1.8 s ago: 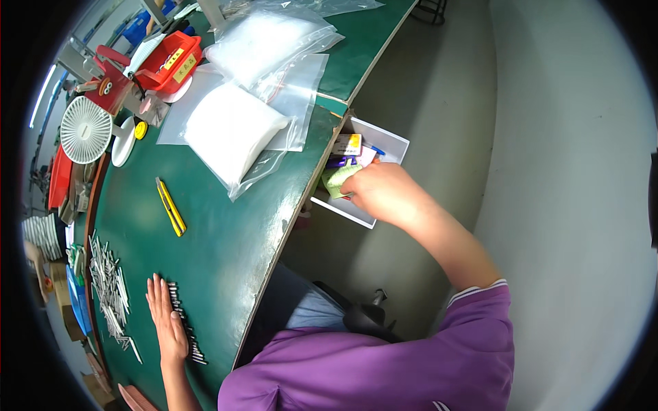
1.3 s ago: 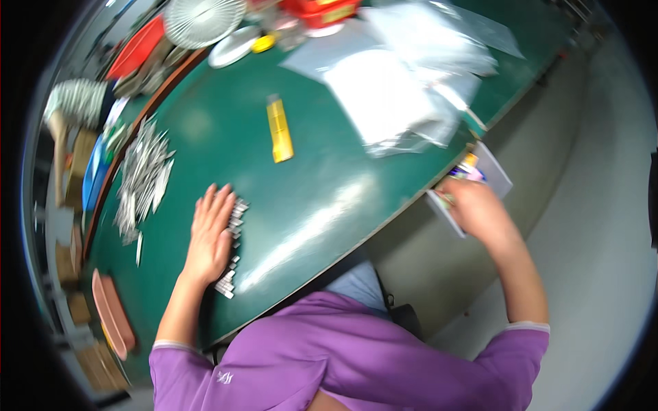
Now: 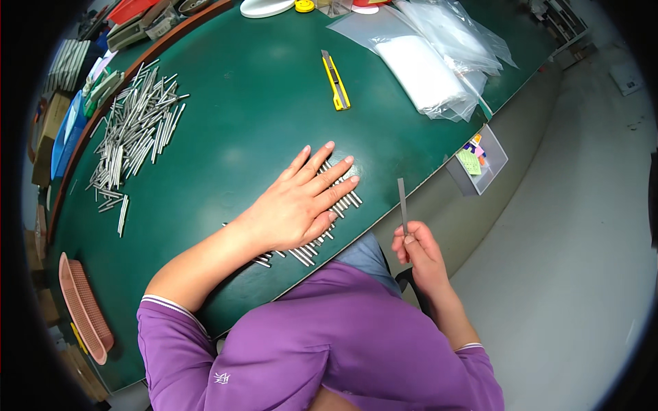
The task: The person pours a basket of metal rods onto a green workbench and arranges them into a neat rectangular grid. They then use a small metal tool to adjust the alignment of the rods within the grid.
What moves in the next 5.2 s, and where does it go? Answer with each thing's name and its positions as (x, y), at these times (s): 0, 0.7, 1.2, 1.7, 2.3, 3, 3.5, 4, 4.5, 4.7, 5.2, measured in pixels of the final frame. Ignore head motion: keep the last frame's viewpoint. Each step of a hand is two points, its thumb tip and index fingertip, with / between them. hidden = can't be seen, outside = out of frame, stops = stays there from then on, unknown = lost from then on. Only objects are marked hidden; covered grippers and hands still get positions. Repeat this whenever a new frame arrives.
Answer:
thin flat metal blade: (403, 206) (376, 212) (384, 228) (346, 271) (316, 257) (334, 283) (394, 219) (388, 218) (387, 218) (382, 216) (381, 220)
row of metal rods: (308, 218) (312, 225) (316, 226) (317, 231) (314, 228) (317, 229) (315, 231) (320, 233) stops
left hand: (328, 216)/(357, 179) (333, 230)/(362, 195) (332, 235)/(361, 194) (335, 225)/(357, 184) (296, 256)/(310, 204) (306, 257)/(320, 209) (335, 226)/(361, 188) (345, 229)/(373, 189) (349, 234)/(374, 194) (346, 233)/(372, 194) (342, 228)/(372, 194)
right hand: (407, 232)/(395, 232) (386, 229)/(379, 239) (393, 239)/(385, 246) (343, 283)/(338, 283) (319, 271)/(311, 276) (332, 293)/(331, 284) (399, 233)/(380, 235) (395, 232)/(385, 227) (393, 230)/(384, 229) (389, 227)/(381, 229) (386, 232)/(381, 235)

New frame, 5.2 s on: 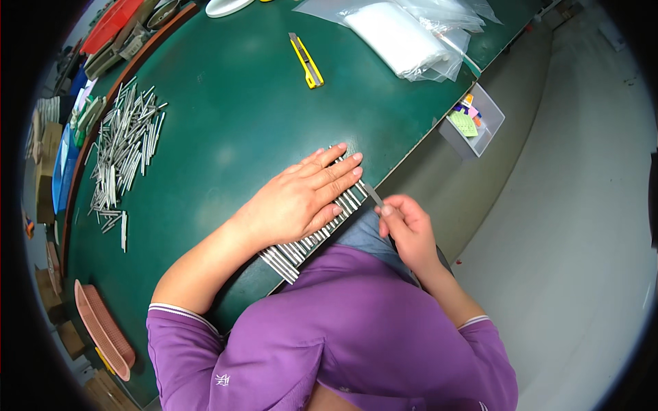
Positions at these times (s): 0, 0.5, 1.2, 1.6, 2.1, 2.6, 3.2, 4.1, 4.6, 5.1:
thin flat metal blade: (375, 197) (380, 209) (397, 190) (390, 186) (378, 196) (385, 205) (382, 212) (372, 215) (374, 206) (374, 215)
left hand: (333, 210)/(359, 170) (335, 210)/(360, 170) (339, 202)/(369, 158) (341, 203)/(365, 165) (344, 213)/(365, 178) (343, 213)/(363, 179) (342, 214)/(365, 181) (328, 216)/(354, 193) (329, 216)/(356, 191) (327, 228)/(349, 192)
right hand: (382, 209)/(377, 213) (386, 215)/(381, 218) (380, 200)/(384, 194) (373, 195)/(381, 192) (387, 202)/(372, 205) (389, 213)/(377, 214) (389, 217)/(378, 218) (379, 220)/(369, 219) (380, 215)/(370, 215) (382, 222)/(370, 223)

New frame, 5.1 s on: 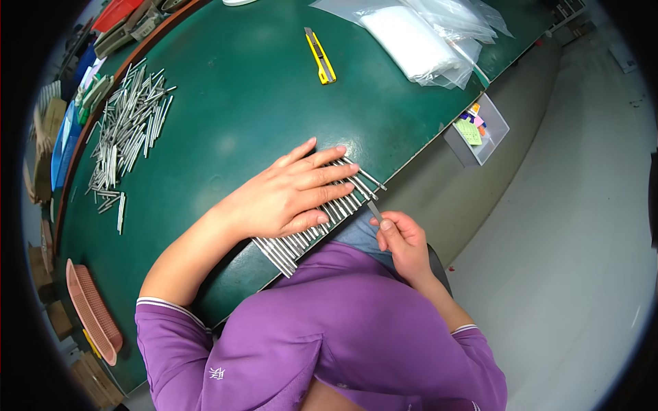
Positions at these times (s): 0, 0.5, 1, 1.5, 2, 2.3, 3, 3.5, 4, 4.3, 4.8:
thin flat metal blade: (375, 213) (376, 203) (375, 205) (374, 206) (374, 207) (418, 189) (375, 135) (388, 201) (376, 202) (378, 201) (385, 154)
metal rod: hidden hidden (350, 193) (347, 194) (357, 190) (374, 189) hidden hidden hidden hidden hidden
left hand: (328, 222)/(353, 187) (333, 223)/(358, 183) (333, 224)/(360, 179) (331, 219)/(358, 166) (333, 219)/(359, 164) (331, 219)/(356, 156) (323, 196)/(342, 128) (332, 209)/(351, 188) (332, 225)/(352, 189) (341, 229)/(357, 186) (300, 194)/(308, 156)
right hand: (382, 220)/(370, 221) (383, 211)/(370, 214) (367, 208)/(369, 195) (367, 215)/(355, 204) (367, 208)/(368, 192) (394, 192)/(402, 181) (364, 157)/(370, 142) (394, 214)/(380, 210) (384, 215)/(372, 211) (386, 213)/(374, 209) (376, 171)/(384, 149)

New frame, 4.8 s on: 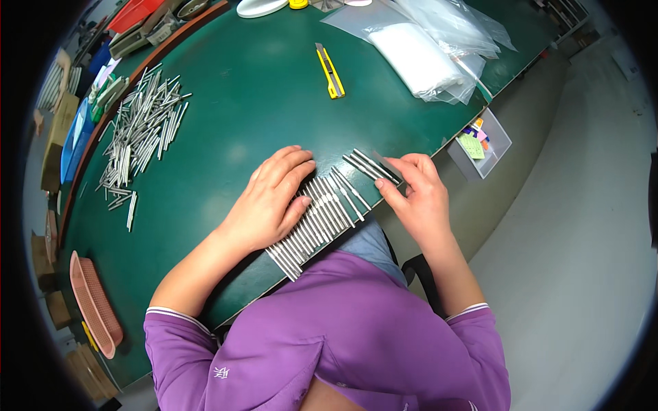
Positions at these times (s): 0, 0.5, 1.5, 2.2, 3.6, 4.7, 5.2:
thin flat metal blade: (389, 166) (386, 192) (410, 176) (345, 158) (390, 205) (396, 198) (379, 206)
metal rod: (352, 188) (352, 188) (366, 179) hidden (375, 165) stops
left hand: (308, 203)/(316, 166) (324, 216)/(337, 179) (323, 218)/(336, 182) (330, 227)/(345, 188) (351, 235)/(370, 191) stops
right hand: (380, 182)/(389, 162) (374, 205)/(381, 189) (389, 182)/(398, 171) (347, 162)/(349, 152) (373, 211)/(371, 212) (390, 207)/(380, 211) (383, 214)/(370, 216)

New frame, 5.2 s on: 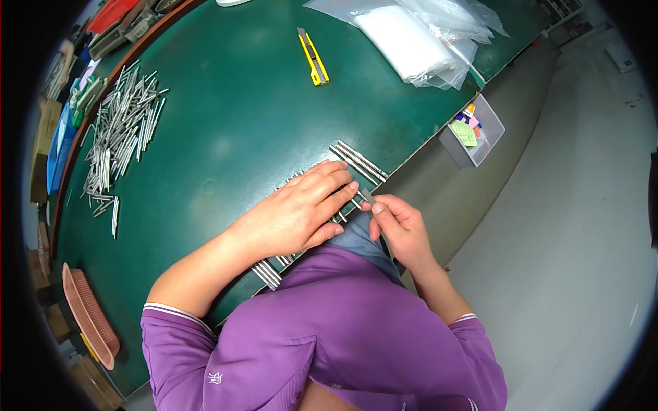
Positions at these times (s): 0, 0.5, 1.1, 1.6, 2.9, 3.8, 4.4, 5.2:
thin flat metal blade: (369, 198) (375, 205) (372, 200) (386, 200) (379, 202) (363, 212) (365, 215) (374, 225)
left hand: (335, 230)/(355, 186) (336, 230)/(355, 186) (337, 231)/(354, 187) (333, 222)/(360, 180) (342, 199)/(344, 192) (345, 199)/(344, 194) (344, 199)/(346, 193) (338, 192)/(343, 182)
right hand: (373, 207)/(359, 208) (378, 212)/(365, 216) (376, 206)/(364, 213) (360, 209)/(363, 207) (362, 210)/(361, 216) (368, 219)/(353, 219) (368, 223)/(356, 225) (377, 230)/(365, 232)

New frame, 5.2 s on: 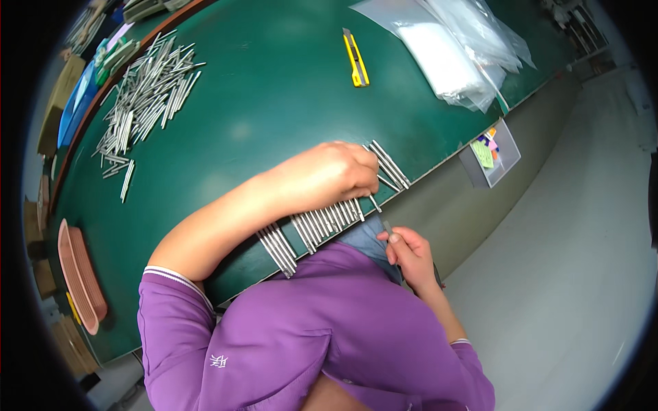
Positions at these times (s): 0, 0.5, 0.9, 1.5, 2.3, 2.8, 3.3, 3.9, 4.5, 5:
thin flat metal blade: (388, 228) (386, 209) (399, 205) (371, 238) (358, 230) (398, 213) (399, 196) (397, 212) (384, 210) (384, 225)
row of metal rods: (315, 223) (314, 209) (314, 209) (311, 209) (318, 207) (322, 203) (322, 210) (324, 215) stops
metal rod: (373, 200) (361, 183) (363, 179) (366, 178) hidden hidden hidden hidden hidden hidden
left hand: (364, 190)/(370, 181) (290, 282)/(296, 198) (284, 267)/(305, 164) (285, 275)/(278, 168) (303, 258)/(296, 176) (314, 253)/(319, 188) (340, 222)/(362, 188) (348, 230)/(367, 192) (348, 231)/(373, 197) (344, 225)/(372, 196)
right hand: (390, 233)/(378, 234) (378, 212)/(382, 202) (381, 202)/(390, 201) (354, 241)/(368, 230) (339, 239)/(353, 229) (369, 220)/(381, 213) (379, 192)/(394, 195) (379, 214)/(379, 211) (386, 218)/(376, 220) (384, 228)/(372, 226)

